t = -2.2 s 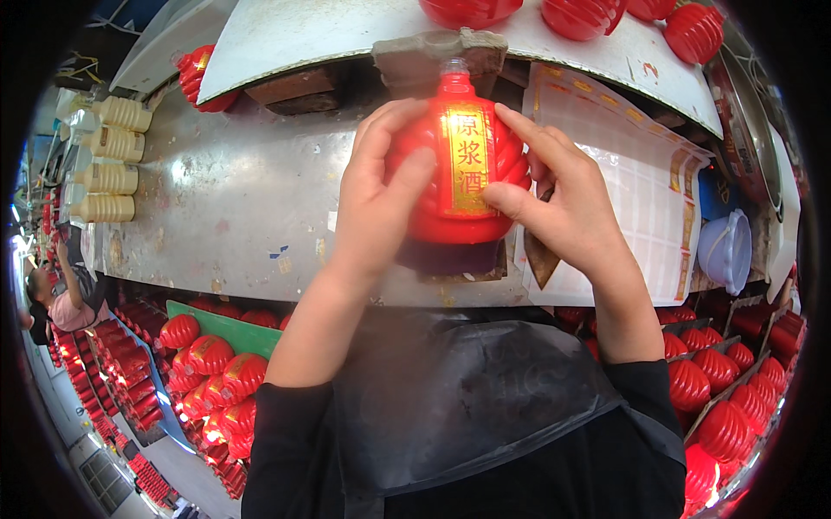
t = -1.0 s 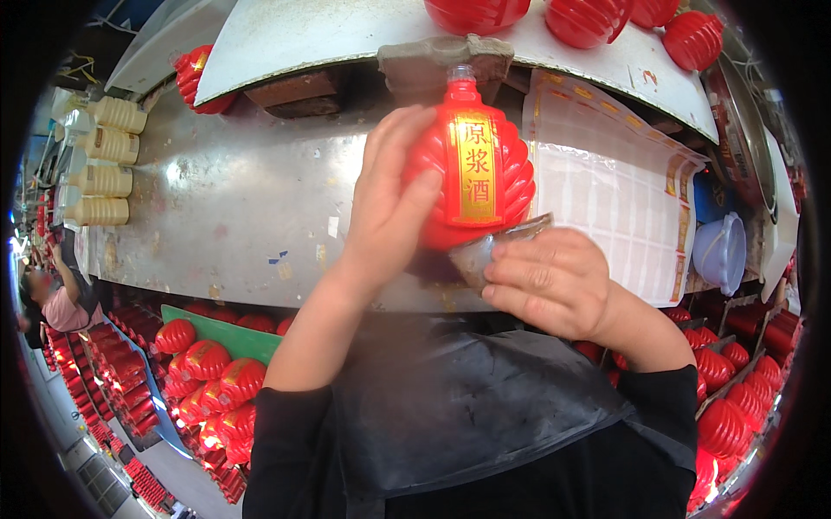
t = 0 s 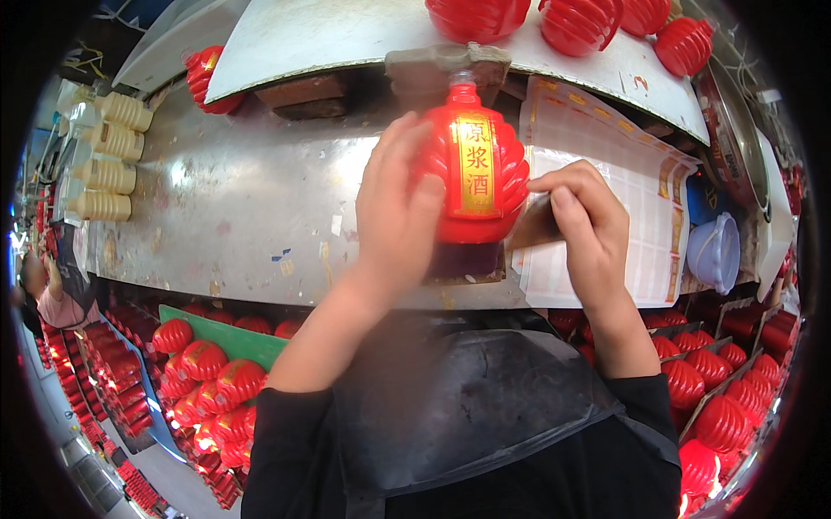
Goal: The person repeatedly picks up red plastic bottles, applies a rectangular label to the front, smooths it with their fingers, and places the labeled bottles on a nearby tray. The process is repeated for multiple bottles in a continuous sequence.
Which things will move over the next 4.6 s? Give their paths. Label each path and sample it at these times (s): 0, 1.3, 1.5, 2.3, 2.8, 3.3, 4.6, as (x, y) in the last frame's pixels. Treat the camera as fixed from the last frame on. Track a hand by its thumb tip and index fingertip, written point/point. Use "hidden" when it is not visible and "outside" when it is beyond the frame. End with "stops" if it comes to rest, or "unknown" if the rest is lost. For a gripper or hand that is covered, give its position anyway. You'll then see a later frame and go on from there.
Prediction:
red ribbed bottle: (467, 166) (468, 176) (468, 177) (465, 173) (471, 197) (480, 201) (469, 195)
flat brown scraper: (534, 224) (543, 230) (546, 230) (482, 159) (504, 152) (533, 134) (525, 202)
left hand: (441, 180)/(420, 127) (476, 190)/(462, 111) (476, 192)/(462, 114) (425, 127)/(427, 100) (438, 134)/(449, 123) (495, 212)/(455, 104) (431, 120)/(442, 99)
right hand: (541, 195)/(529, 172) (496, 187)/(483, 117) (495, 195)/(485, 123) (502, 177)/(498, 163) (513, 161)/(511, 115) (527, 145)/(515, 93) (521, 213)/(523, 186)

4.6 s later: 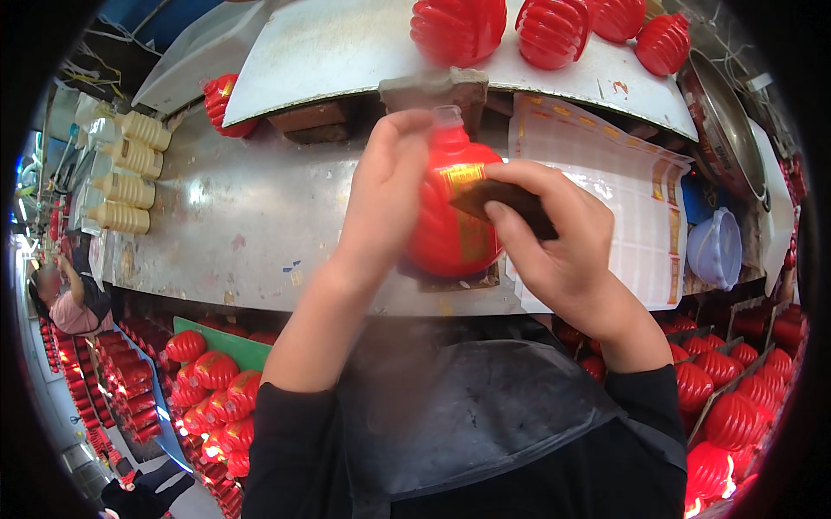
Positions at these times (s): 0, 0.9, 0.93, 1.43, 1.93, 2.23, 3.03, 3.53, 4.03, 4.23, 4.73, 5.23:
red ribbed bottle: (457, 205) (465, 217) (464, 216) (398, 222) (192, 167) (200, 131) (199, 123) stops
red ribbed bottle: (553, 29) (553, 29) (553, 29) (553, 29) (553, 29) (562, 34) (751, 137) (717, 137) (734, 130) (745, 118) (473, 210) (427, 183)
flat brown scraper: (500, 204) (554, 179) (556, 180) (430, 283) (666, 99) (611, 40) (767, 187) (727, 165) (751, 162) (764, 174) (563, 225) (637, 262)
left hand: (419, 139)/(429, 120) (466, 155)/(464, 126) (465, 152)/(462, 128) (337, 169)/(342, 150) (162, 150)/(159, 148) (170, 122)/(168, 120) (171, 127)/(173, 119) (328, 134)/(334, 119) (379, 183)/(387, 169) (412, 205)/(420, 177) (493, 246)/(491, 159) (433, 171)/(402, 118)
right hand: (499, 215)/(495, 188) (546, 175)/(556, 147) (543, 179)/(553, 149) (443, 255)/(411, 254) (637, 19)/(638, 44) outside (775, 163)/(769, 166) (728, 148)/(735, 156) (757, 144)/(753, 152) (772, 134)/(769, 139) (516, 146)/(513, 145) (650, 232)/(646, 212)

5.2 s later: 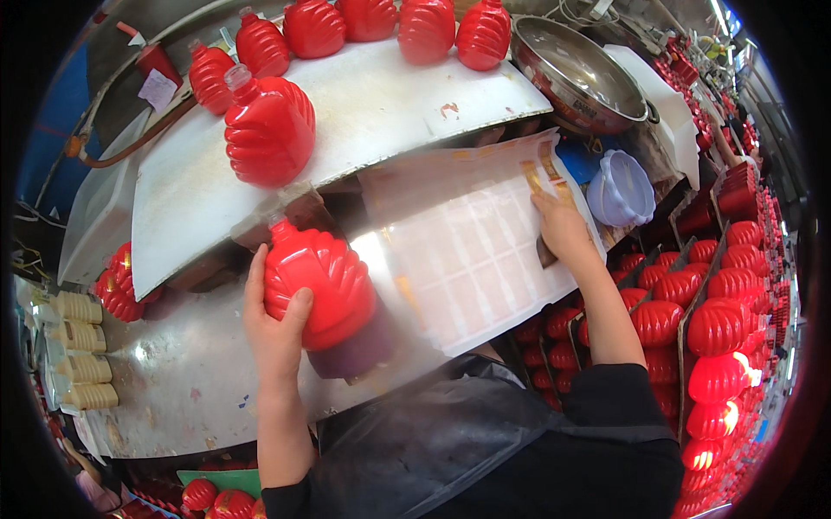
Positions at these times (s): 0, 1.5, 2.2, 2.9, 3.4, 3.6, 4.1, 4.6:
red ribbed bottle: (318, 285) (337, 271) (334, 282) (331, 278) stops
flat brown scraper: (547, 249) hidden (380, 295) (411, 320) (408, 319) (404, 320) (404, 320) (324, 261)
gold rectangular label: (532, 179) (318, 276) (317, 278) stops
left hand: (306, 287)/(266, 247) (314, 265)/(280, 238) (342, 305)/(272, 258) (324, 299)/(321, 260) (296, 292)/(277, 250) (312, 290)/(280, 250) (327, 298)/(279, 250) (333, 302)/(283, 250)
right hand: (546, 216)/(534, 200) (370, 330)/(341, 315) (326, 271)/(299, 244) (347, 301)/(329, 227) (342, 292)/(328, 229) (341, 294)/(331, 232) (341, 297)/(334, 232) (328, 259)/(305, 236)

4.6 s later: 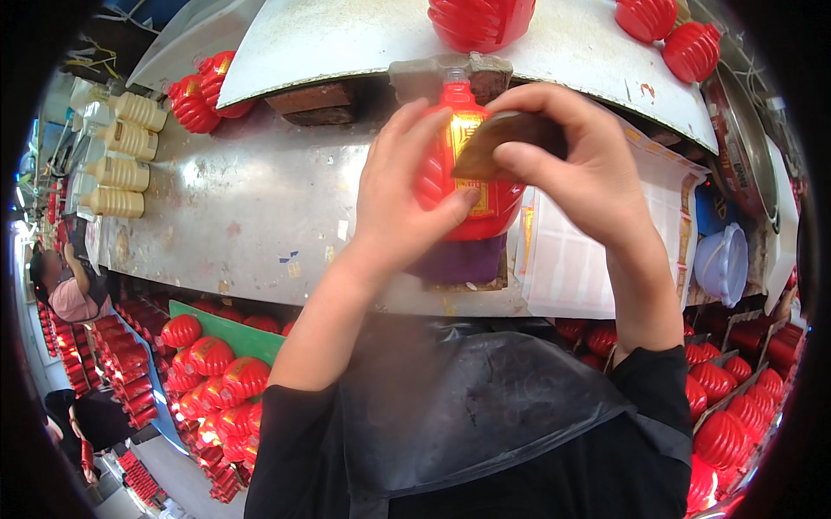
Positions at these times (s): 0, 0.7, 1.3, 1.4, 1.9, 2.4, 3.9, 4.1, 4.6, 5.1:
red ribbed bottle: (465, 169) (464, 167) (462, 169) (463, 174) (472, 193) (471, 193) (473, 194) (472, 192) (471, 192) (468, 184)
flat brown scraper: (504, 145) (496, 213) (479, 100) (474, 97) (488, 143) (552, 204) (488, 128) (486, 115) (482, 118) (474, 279)
gold rectangular label: (470, 163) (468, 159) (466, 169) (468, 174) (478, 211) (477, 209) (479, 208) (477, 202) (474, 206) (473, 199)
left hand: (469, 194)/(444, 113) (410, 142)/(434, 95) (473, 154)/(432, 77) (477, 161)/(434, 73) (491, 189)/(453, 77) (479, 148)/(463, 90) (443, 127)/(459, 85) (441, 126)/(454, 84) (435, 122)/(449, 86) (431, 117)/(444, 81)
right hand: (510, 145)/(496, 108) (501, 209)/(493, 185) (490, 94)/(483, 64) (488, 94)/(480, 60) (505, 142)/(487, 96) (529, 125)/(524, 118) (505, 124)/(498, 84) (507, 112)/(498, 72) (500, 116)/(489, 78) (500, 295)/(489, 284)

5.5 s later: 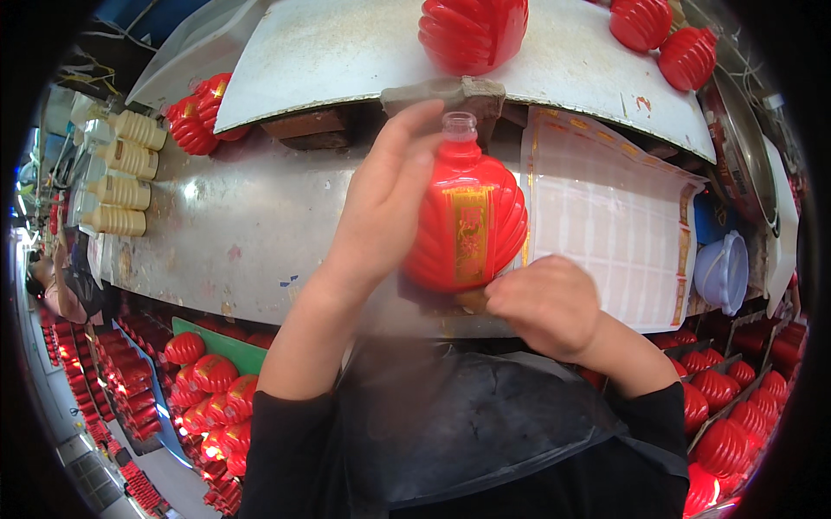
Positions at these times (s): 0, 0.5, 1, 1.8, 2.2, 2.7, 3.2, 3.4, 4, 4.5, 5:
red ribbed bottle: (462, 218) (462, 218) (455, 200) (454, 222) (417, 231) (171, 173) (179, 149) (176, 150) (172, 141) stops
red ribbed bottle: (473, 31) (473, 31) (473, 31) (473, 31) (473, 31) (473, 31) (456, 10) (563, 22) (752, 163) (737, 144) (765, 135)
flat brown scraper: (478, 300) (505, 142) (460, 269) (517, 173) (540, 175) (637, 134) (551, 36) (679, 90) (756, 197) (744, 170) (773, 212)
gold rectangular label: (469, 234) (467, 231) (458, 201) (467, 240) (414, 259) hidden hidden hidden hidden hidden hidden
left hand: (429, 155)/(440, 110) (425, 150)/(441, 112) (413, 128)/(426, 108) (461, 160)/(462, 126) (366, 198)/(363, 168) (139, 162)/(136, 163) (155, 138)/(149, 134) (152, 145)/(146, 140) (178, 119)/(178, 101) (306, 150)/(311, 126) (403, 200)/(418, 168)
right hand: (503, 302)/(495, 297) (510, 141)/(507, 103) (475, 292)/(461, 292) (512, 178)/(521, 138) (544, 158)/(545, 119) (617, 76)/(612, 104) outside (638, 4)/(637, 13) (767, 176)/(761, 178) (745, 155)/(745, 167) unknown

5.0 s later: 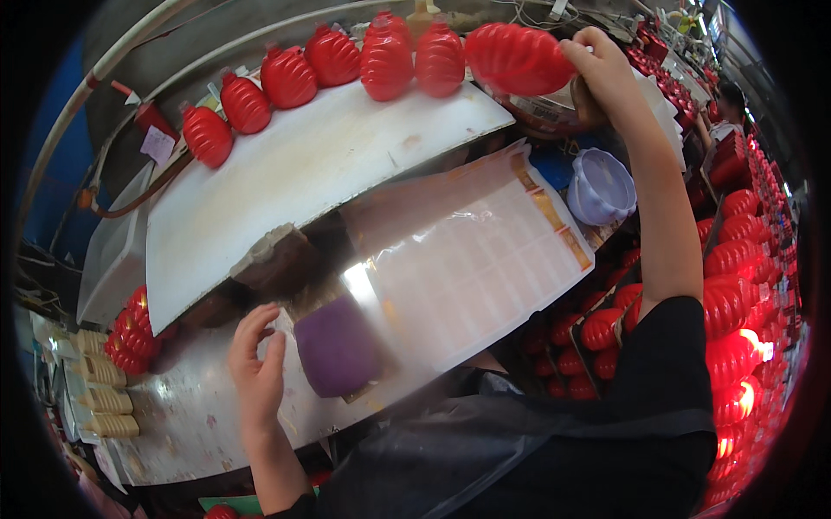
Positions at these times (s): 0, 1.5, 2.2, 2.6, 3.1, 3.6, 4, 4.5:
red ribbed bottle: (517, 60) (297, 313) (282, 317) (281, 319) (297, 314) (271, 478) stops
flat brown scraper: (586, 104) hidden hidden (357, 325) (374, 232) (281, 321) (242, 361) (230, 351)
gold rectangular label: hidden (563, 272) (305, 303) (307, 308) (311, 291) hidden hidden hidden
left hand: (279, 334)/(276, 309) (277, 309)/(260, 284) (295, 294)/(264, 270) (315, 317)/(258, 284) (322, 314)/(258, 290) (238, 463)/(206, 460) outside outside
right hand: (559, 44)/(567, 50) (563, 288)/(560, 283) (340, 331)/(321, 327) (325, 311)/(303, 288) (327, 229)/(302, 211) (214, 374)/(217, 371) (218, 376)/(225, 365) (193, 378)/(180, 366)

